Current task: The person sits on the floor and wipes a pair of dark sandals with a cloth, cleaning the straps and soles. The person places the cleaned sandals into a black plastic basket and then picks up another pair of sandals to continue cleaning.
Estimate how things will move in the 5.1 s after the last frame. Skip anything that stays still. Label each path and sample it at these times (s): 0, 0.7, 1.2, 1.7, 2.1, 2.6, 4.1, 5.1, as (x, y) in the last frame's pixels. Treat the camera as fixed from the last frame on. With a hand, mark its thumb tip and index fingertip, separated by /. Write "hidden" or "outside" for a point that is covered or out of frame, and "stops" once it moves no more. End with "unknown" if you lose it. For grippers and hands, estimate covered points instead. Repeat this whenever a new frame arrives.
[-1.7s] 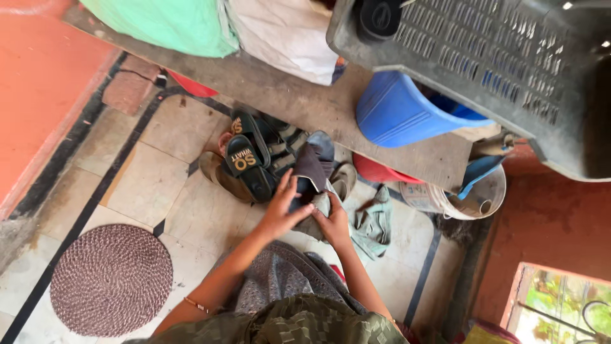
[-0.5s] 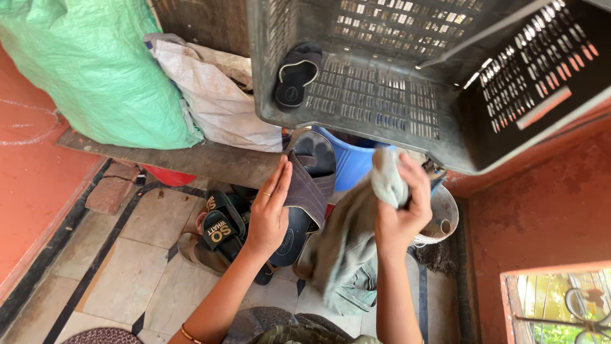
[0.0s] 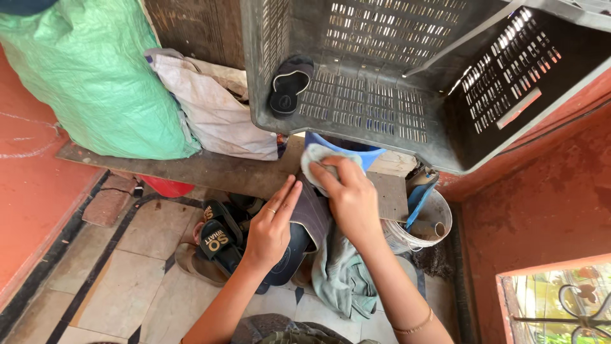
dark cross-strap sandal: (304, 222) (307, 210) (301, 222) (291, 198) (286, 198) (266, 194) (279, 161) (302, 179)
grey-green cloth: (336, 244) (339, 260) (322, 239) (315, 260) (310, 210) (422, 257) (312, 240) (310, 243)
left hand: (284, 209)/(297, 182) (282, 207)/(290, 181) (283, 222)/(295, 190) (274, 205)/(270, 168) (281, 208)/(264, 165) (251, 193)/(246, 159) (271, 173)/(269, 147) (293, 188)/(295, 166)
right hand: (334, 183)/(316, 163) (355, 204)/(345, 183) (329, 226)/(320, 196) (324, 251)/(314, 225) (312, 218)/(293, 186) (460, 242)/(481, 232) (320, 256)/(296, 230) (319, 224)/(307, 194)

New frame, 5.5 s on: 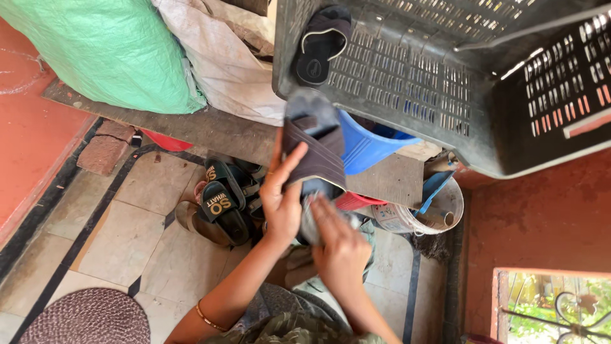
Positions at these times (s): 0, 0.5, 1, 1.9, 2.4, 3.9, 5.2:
dark cross-strap sandal: (314, 162) (296, 168) (299, 178) (308, 192) (324, 208) (335, 204) (335, 198)
grey-green cloth: (315, 234) (320, 254) (338, 241) (331, 248) (356, 241) (363, 238) (369, 242)
left hand: (299, 174)/(304, 148) (278, 173)/(282, 146) (277, 188)/(282, 162) (323, 211)/(290, 160) (325, 232)/(340, 196) (333, 230)/(347, 197) (326, 221)/(328, 189)
right hand: (328, 236)/(315, 203) (328, 244)/(324, 219) (364, 212)/(355, 174) (342, 219)/(346, 197) (370, 190)/(369, 160) (391, 198)/(402, 187) (397, 213)/(402, 193)

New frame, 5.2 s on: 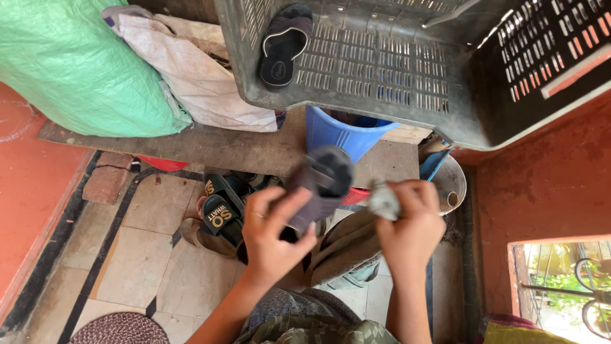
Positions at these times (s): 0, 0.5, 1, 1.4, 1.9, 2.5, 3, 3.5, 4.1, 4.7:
dark cross-strap sandal: (313, 198) (300, 211) (281, 197) (312, 219) (301, 197) (267, 194) (309, 223) (279, 179) (290, 197) (285, 188)
grey-green cloth: (355, 237) (330, 232) (322, 239) (345, 210) (311, 236) (307, 231) (340, 225) (299, 251) (330, 233) (318, 240)
left hand: (309, 222)/(302, 190) (293, 209)/(295, 175) (262, 192)/(280, 170) (290, 212)/(311, 189) (278, 192)/(302, 197) (237, 180)/(280, 180) (286, 208)/(316, 213) (252, 177)/(283, 176) (257, 183)/(291, 184) (250, 176)/(282, 174)
right hand: (380, 204)/(381, 183) (319, 207)/(324, 184) (282, 265)/(280, 243) (344, 182)/(348, 157) (308, 228)/(299, 208) (296, 249)/(279, 218) (350, 178)/(342, 147) (278, 268)/(265, 248) (336, 183)/(330, 156) (314, 217)/(301, 193)

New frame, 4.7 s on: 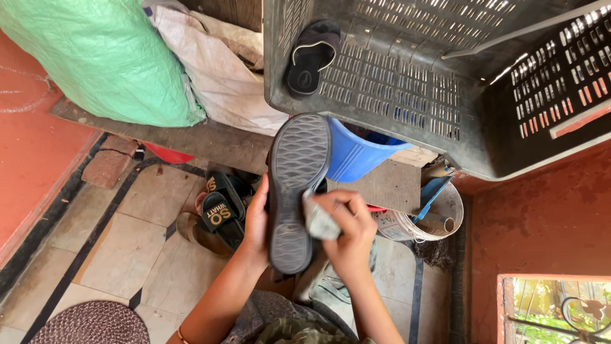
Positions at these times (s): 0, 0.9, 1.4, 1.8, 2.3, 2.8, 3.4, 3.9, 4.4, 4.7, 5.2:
dark cross-strap sandal: (295, 191) (306, 191) (277, 167) (279, 165) (320, 160) (298, 166) (297, 164) (311, 168) (338, 178) (325, 178) (344, 183)
grey-green cloth: (327, 244) (323, 232) (296, 257) (302, 256) (323, 260) (369, 253) (401, 307) (399, 334) (345, 223) (323, 235) (342, 289)
left hand: (263, 175)/(294, 176) (287, 179)/(298, 159) (256, 157)/(253, 142) (260, 169)/(249, 153) (284, 184)/(302, 169) (273, 175)/(317, 183) (274, 173)/(314, 183) (286, 176)/(325, 188) (313, 197)/(332, 197) (302, 192)/(330, 195) (330, 206)/(345, 213)
right hand: (323, 221)/(315, 197) (319, 205)/(323, 184) (289, 250)/(293, 225) (288, 251)/(308, 222) (345, 237)/(354, 209) (459, 213)/(451, 209) (389, 201)/(390, 198) (418, 227)/(421, 221) (339, 226)/(350, 218) (311, 253)/(322, 215) (303, 234)/(337, 182)

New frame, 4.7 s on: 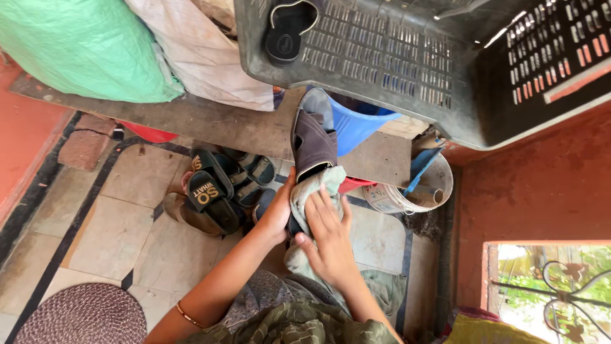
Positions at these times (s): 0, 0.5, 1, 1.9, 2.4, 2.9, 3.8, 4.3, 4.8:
dark cross-strap sandal: (313, 158) (333, 162) (305, 149) (296, 150) (324, 162) (324, 157) (321, 190) (324, 193) (307, 168)
grey-green cloth: (310, 215) (330, 269) (303, 228) (345, 233) (328, 230) (343, 192) (351, 219) (356, 219) (336, 213)
left hand: (290, 172)/(319, 175) (319, 186)/(335, 193) (284, 157)/(317, 165) (274, 157)/(304, 162) (307, 183)/(315, 190) (314, 191)/(313, 183) (299, 206)/(314, 221) (299, 196)/(318, 217) (302, 182)/(285, 153)
right hand: (299, 234)/(309, 195) (289, 215)/(325, 161) (281, 259)/(302, 212) (393, 221)/(385, 203) (352, 195)/(341, 189) (346, 203)/(331, 187) (377, 175)/(363, 144) (374, 197)/(368, 160) (331, 212)/(336, 180)

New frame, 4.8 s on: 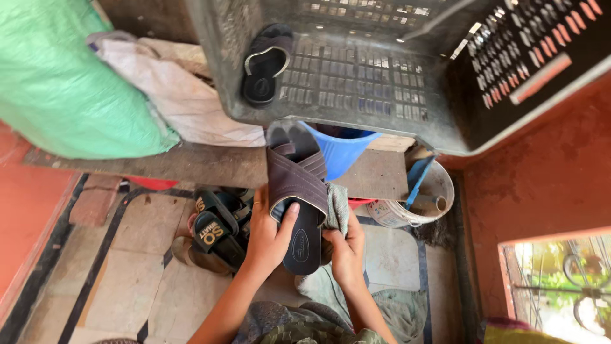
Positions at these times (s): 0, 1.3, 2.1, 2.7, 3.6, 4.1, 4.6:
dark cross-strap sandal: (297, 194) (280, 204) (263, 193) (279, 187) (261, 201) (245, 201) (293, 222)
grey-green cloth: (332, 234) (304, 235) (297, 249) (298, 256) (307, 257) (299, 266) (325, 261)
left hand: (293, 208)/(274, 182) (265, 209)/(253, 169) (254, 196)/(252, 180) (274, 195)/(285, 194) (233, 193)/(235, 170) (241, 187)/(230, 172) (273, 207)/(272, 191)
right hand: (327, 233)/(328, 200) (315, 243)/(291, 224) (299, 268)/(279, 253) (310, 273)/(290, 249) (320, 252)/(308, 221) (295, 290)/(276, 274) (329, 223)/(320, 182)

